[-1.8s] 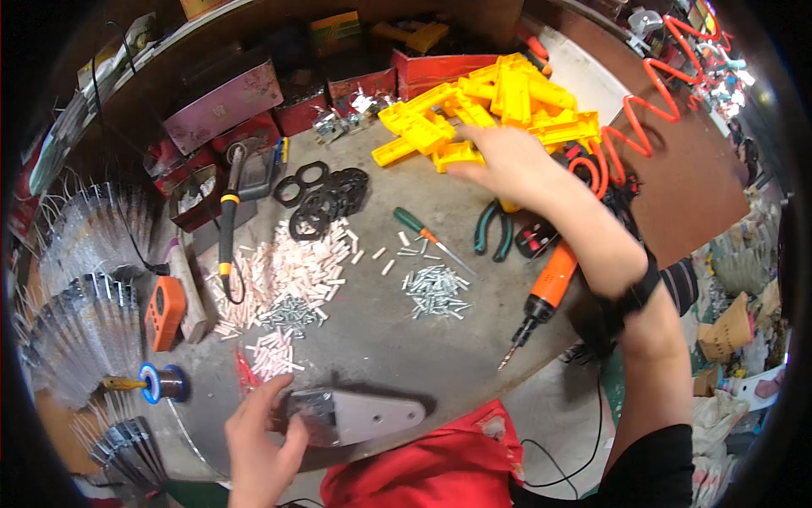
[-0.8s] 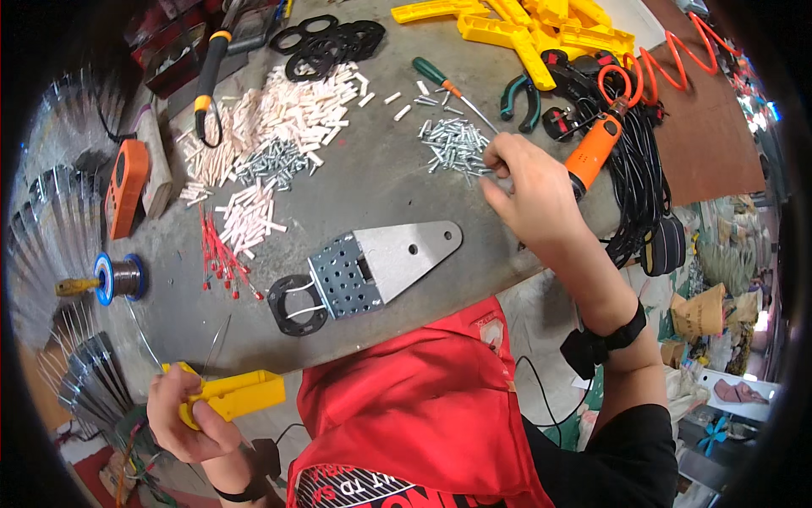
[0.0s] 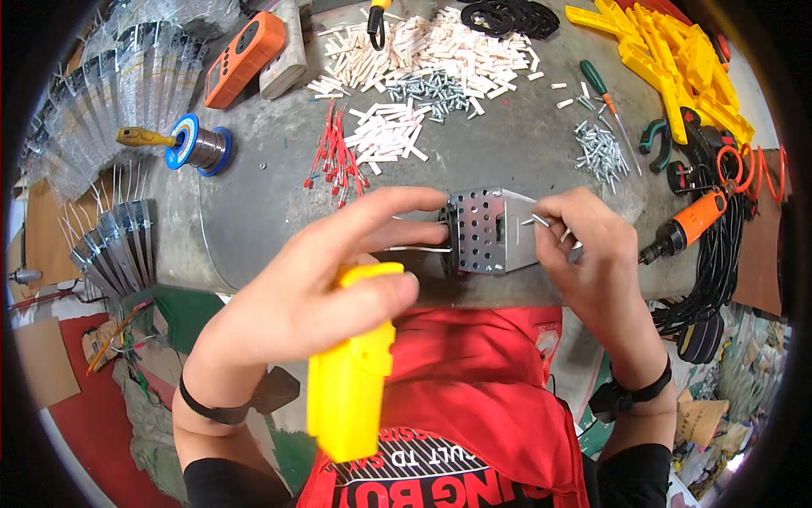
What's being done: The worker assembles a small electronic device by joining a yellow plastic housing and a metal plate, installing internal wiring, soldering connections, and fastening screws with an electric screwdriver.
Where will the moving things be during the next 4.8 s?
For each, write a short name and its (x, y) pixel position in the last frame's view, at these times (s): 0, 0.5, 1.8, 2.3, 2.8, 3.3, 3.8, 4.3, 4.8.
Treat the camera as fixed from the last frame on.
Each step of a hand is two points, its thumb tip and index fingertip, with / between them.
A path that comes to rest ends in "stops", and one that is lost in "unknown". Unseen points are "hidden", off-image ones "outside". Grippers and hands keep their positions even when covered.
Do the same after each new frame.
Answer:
yellow T-shaped plastic housing: (353, 337) (390, 271) (439, 286) (440, 282) (431, 285) (422, 298) (435, 286) (437, 287) (443, 293)
metal plate with perforated bracket: (501, 231) (488, 246) (525, 235) (526, 230) (524, 244) (517, 252) (518, 246) (519, 242) (526, 244)
black plastic ring: (450, 236) (449, 248) (473, 253) (468, 258) (442, 247) (453, 256) (464, 264) (467, 265) (477, 266)
small silver screws: (551, 229) (476, 218) (484, 262) (475, 276) hidden hidden hidden hidden hidden
orange electric screwdriver: (689, 225) (689, 225) (689, 225) (689, 225) (685, 221) (661, 242) (624, 248) (613, 251) (617, 255)
left hand: (408, 282)/(423, 198) (450, 290)/(452, 201) (474, 280)/(481, 242) (484, 251)/(480, 239) (459, 247)/(460, 237) (453, 256)/(452, 245) (484, 250)/(473, 243) stops
right hand: (547, 231)/(545, 215) (490, 225)/(489, 214) (517, 275)/(513, 255) (497, 294)/(491, 266) (679, 218)/(713, 221) (697, 238)/(666, 195) (667, 228)/(649, 198) (656, 232)/(637, 204) (657, 235)/(640, 207)

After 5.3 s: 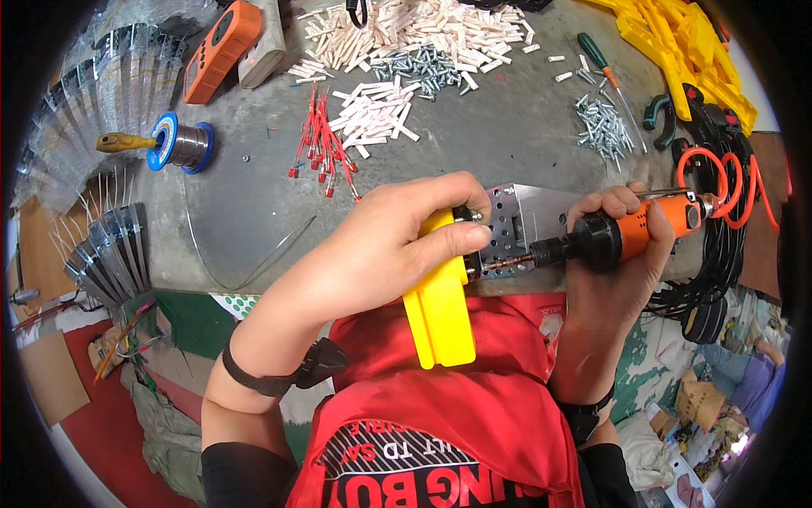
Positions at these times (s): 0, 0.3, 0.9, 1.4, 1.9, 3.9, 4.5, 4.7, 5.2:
yellow T-shaped plastic housing: (438, 279) (432, 270) (438, 273) (440, 275) (435, 277) (442, 200) (461, 208) (476, 207) (476, 207)
metal plate with perforated bracket: (523, 225) (520, 236) (520, 235) (518, 235) (515, 234) (323, 216) (354, 226) (354, 217) (354, 217)
black plastic ring: (471, 251) (459, 239) (465, 241) (463, 240) (455, 241) (385, 196) (399, 223) (420, 224) (420, 224)
orange electric screwdriver: (615, 236) (628, 204) (623, 200) (616, 196) (609, 190) (695, 211) stops
bundled black power cord: hidden hidden hidden hidden hidden (725, 224) (768, 220) hidden hidden
left hand: (478, 237)/(469, 224) (478, 278)/(467, 223) (480, 275)/(467, 222) (484, 276)/(467, 215) (482, 282)/(470, 205) (309, 245)/(336, 233) (375, 274)/(369, 183) (384, 282)/(366, 189) (585, 400)/(606, 331)
right hand: (660, 211)/(637, 181) (665, 175)/(642, 153) (664, 173)/(636, 145) (663, 170)/(637, 147) (653, 159)/(624, 142) (734, 218)/(737, 220) (777, 197)/(774, 205) unknown

